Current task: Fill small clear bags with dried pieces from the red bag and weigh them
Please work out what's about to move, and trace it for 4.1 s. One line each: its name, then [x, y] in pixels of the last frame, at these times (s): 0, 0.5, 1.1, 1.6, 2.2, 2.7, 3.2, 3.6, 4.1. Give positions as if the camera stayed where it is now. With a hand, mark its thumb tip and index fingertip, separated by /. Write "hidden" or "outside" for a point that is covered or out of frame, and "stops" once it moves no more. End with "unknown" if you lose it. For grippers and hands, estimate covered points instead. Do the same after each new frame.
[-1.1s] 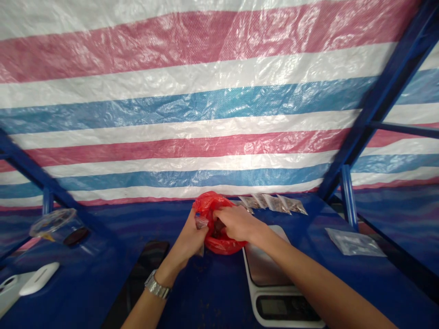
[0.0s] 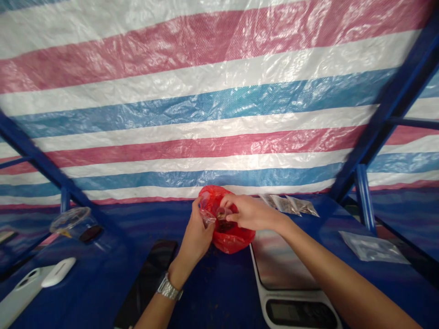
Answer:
small clear zip bag: [207, 218] [212, 221] [205, 224] [212, 224] [204, 220] [205, 218] [212, 220] [211, 219] [209, 237]
small clear scoop cup: [222, 214] [214, 214] [227, 217] [228, 219] [230, 221] [228, 222] [217, 212] [214, 209] [229, 224]
left hand: [218, 217]/[204, 198] [224, 218]/[218, 209] [217, 217]/[203, 209] [222, 227]/[219, 213] [213, 221]/[209, 207] [213, 221]/[209, 206] [221, 216]/[214, 210] [220, 216]/[211, 211] [222, 230]/[208, 231]
right hand: [228, 218]/[222, 212] [221, 212]/[207, 214] [237, 216]/[229, 219] [236, 223]/[227, 221] [239, 229]/[227, 226] [231, 233]/[224, 228] [222, 216]/[213, 217] [220, 209]/[207, 209] [236, 226]/[226, 227]

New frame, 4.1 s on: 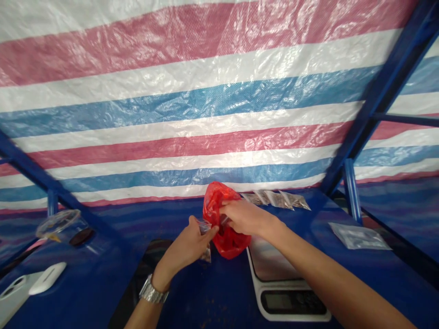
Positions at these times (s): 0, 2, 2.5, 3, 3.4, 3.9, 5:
small clear zip bag: [204, 234] [202, 220] [205, 222] [191, 218] [190, 216] [189, 216] [197, 218]
red plastic bag: [225, 220] [226, 217] [224, 219] [220, 210] [221, 214] [220, 212] [224, 214]
small clear scoop cup: [224, 220] [229, 238] [222, 213] hidden hidden hidden hidden
left hand: [218, 227]/[203, 228] [215, 227]/[203, 216] [210, 232]/[204, 217] [208, 220]/[196, 218] [207, 220]/[202, 206] [208, 219]/[205, 205] [210, 227]/[210, 208]
right hand: [232, 222]/[221, 224] [234, 249]/[219, 248] [229, 216]/[217, 212] [230, 223]/[216, 221] [235, 229]/[227, 228] [223, 226]/[215, 217] unknown

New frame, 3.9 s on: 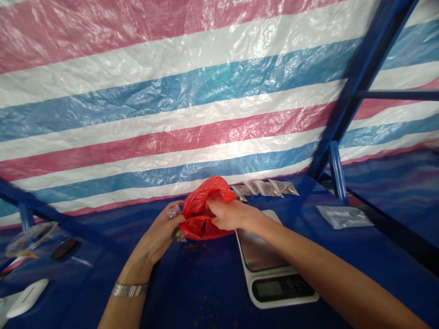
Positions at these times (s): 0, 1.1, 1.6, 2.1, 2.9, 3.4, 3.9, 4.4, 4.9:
small clear zip bag: [174, 218] [184, 218] [184, 216] [183, 214] [181, 211] [190, 216] [190, 215] [174, 217] [194, 220]
red plastic bag: [206, 210] [210, 212] [209, 211] [207, 210] [214, 222] stops
small clear scoop cup: hidden hidden hidden [212, 206] [201, 199] [193, 210] [193, 197] [208, 215] [213, 217]

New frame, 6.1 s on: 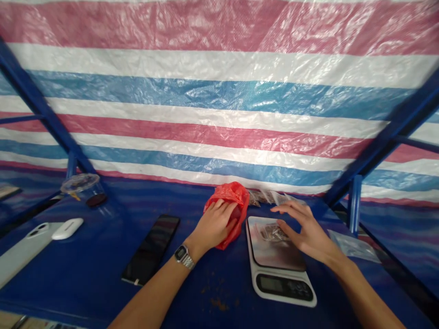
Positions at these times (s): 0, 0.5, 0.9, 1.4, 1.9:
small clear zip bag: [272, 232] [272, 232] [272, 232] [273, 231] [271, 219]
red plastic bag: [228, 212] [228, 212] [233, 212] [237, 212] [231, 213]
left hand: [235, 220]/[238, 206] [231, 210]/[235, 204] [225, 205]/[232, 203] [230, 209]/[238, 208] [219, 206]/[222, 193]
right hand: [278, 221]/[272, 212] [283, 212]/[278, 212] [288, 208]/[281, 212] [275, 228]/[268, 215] [269, 224]/[267, 220]

